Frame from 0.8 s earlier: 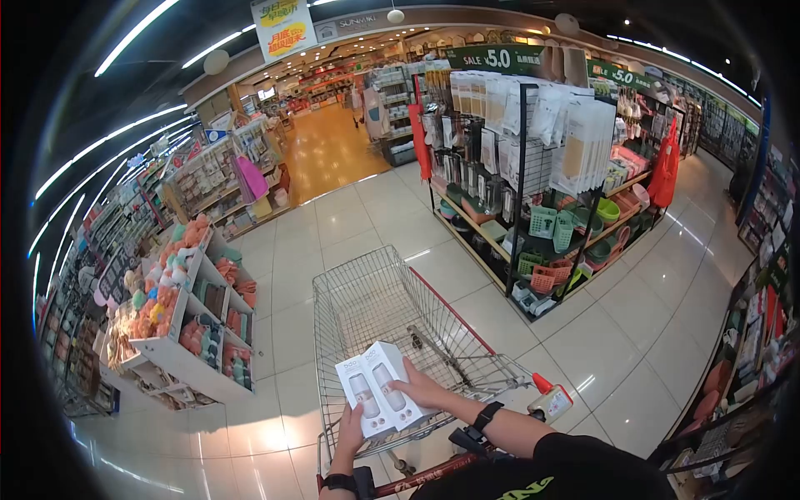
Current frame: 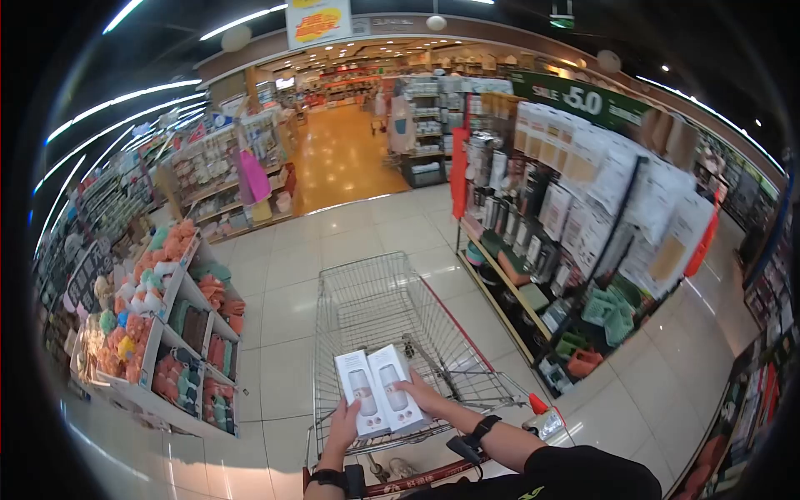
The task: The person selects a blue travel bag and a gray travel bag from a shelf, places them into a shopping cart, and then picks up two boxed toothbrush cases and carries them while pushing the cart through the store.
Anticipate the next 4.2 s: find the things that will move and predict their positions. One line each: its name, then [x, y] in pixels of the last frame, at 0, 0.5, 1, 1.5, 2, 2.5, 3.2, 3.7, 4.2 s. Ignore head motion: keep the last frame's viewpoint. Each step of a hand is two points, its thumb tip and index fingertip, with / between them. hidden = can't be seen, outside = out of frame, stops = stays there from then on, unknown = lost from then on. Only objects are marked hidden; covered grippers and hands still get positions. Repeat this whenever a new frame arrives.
metal shopping cart with red handle: [390, 350] [370, 287] [359, 237] [359, 205] [361, 185] [361, 172] [365, 157] [374, 153] [391, 148]
white boxed toothbrush case: [361, 392] [349, 318] [342, 262] [342, 223] [342, 194] [342, 185] [349, 165] [359, 159] [372, 154]
white boxed toothbrush case: [394, 387] [374, 312] [361, 253] [358, 219] [357, 195] [355, 182] [361, 167] [370, 161] [378, 151]
left hand: [355, 401]/[354, 393] [342, 324]/[343, 320] [337, 264]/[335, 265] [337, 224]/[333, 227] [337, 194]/[340, 197] [337, 184]/[339, 188] [344, 164]/[347, 165] [355, 158]/[357, 159] [368, 152]/[370, 154]
right hand: [396, 383]/[400, 368] [376, 307]/[380, 301] [363, 249]/[373, 243] [359, 214]/[370, 214] [358, 190]/[366, 193] [356, 177]/[361, 181] [361, 162]/[366, 167] [370, 157]/[375, 161] [378, 148]/[388, 152]

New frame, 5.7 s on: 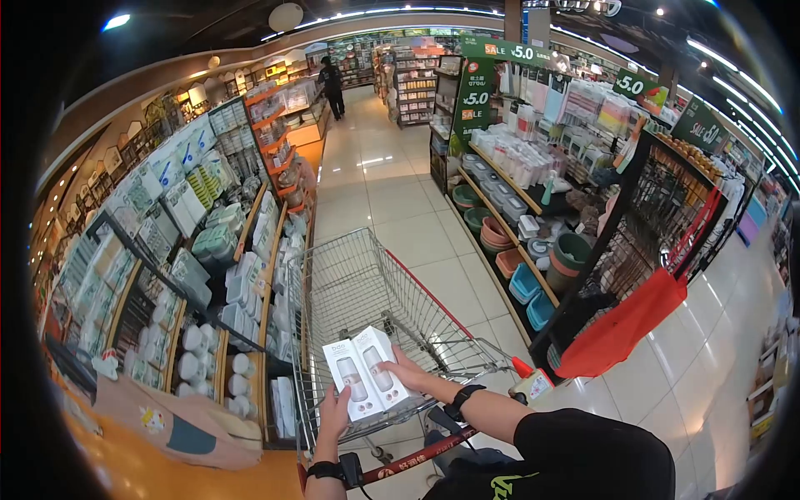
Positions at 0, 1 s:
metal shopping cart with red handle: [370, 337] [369, 234]
white boxed toothbrush case: [351, 379] [333, 262]
white boxed toothbrush case: [380, 367] [356, 257]
left hand: [346, 390]/[334, 383] [328, 263]/[329, 266]
right hand: [381, 366]/[385, 347] [357, 251]/[370, 246]

